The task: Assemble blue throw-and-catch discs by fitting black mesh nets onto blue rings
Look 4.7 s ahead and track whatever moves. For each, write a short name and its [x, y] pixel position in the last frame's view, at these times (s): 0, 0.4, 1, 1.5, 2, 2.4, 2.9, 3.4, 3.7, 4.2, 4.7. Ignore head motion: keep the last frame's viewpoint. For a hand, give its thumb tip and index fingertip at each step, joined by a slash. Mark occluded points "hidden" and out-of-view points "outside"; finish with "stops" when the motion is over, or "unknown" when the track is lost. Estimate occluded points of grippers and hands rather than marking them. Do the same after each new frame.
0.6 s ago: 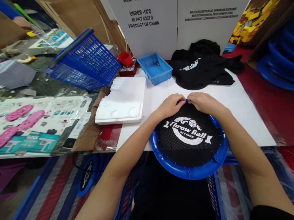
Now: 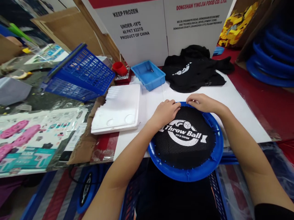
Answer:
blue ring with black Throw Ball mesh net: [186, 140] [177, 128] [179, 139] [181, 141] [182, 139] stops
small white stick tool: [196, 101] [199, 98] hidden hidden [185, 103] [187, 102] [189, 102] hidden hidden hidden hidden
left hand: [179, 108]/[178, 107] [166, 102]/[166, 101] [175, 115]/[175, 111] [174, 108]/[175, 109] [173, 105]/[175, 105] [172, 105]/[176, 105] [172, 105]/[177, 106] [165, 102]/[166, 103] [164, 109]/[166, 107] [159, 113]/[162, 108] [157, 112]/[162, 112]
right hand: [190, 102]/[187, 104] [191, 101]/[192, 103] [185, 114]/[186, 114] [183, 107]/[183, 108] [183, 104]/[184, 108] [185, 105]/[184, 109] [182, 103]/[182, 105] [178, 102]/[179, 105] [179, 103]/[179, 105] [180, 102]/[180, 104] [179, 106]/[178, 109]

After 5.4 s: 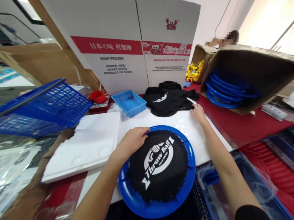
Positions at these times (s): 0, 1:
left hand: [147, 135]/[151, 134] [149, 138]/[157, 130]
right hand: [192, 109]/[192, 105] [225, 108]/[227, 102]

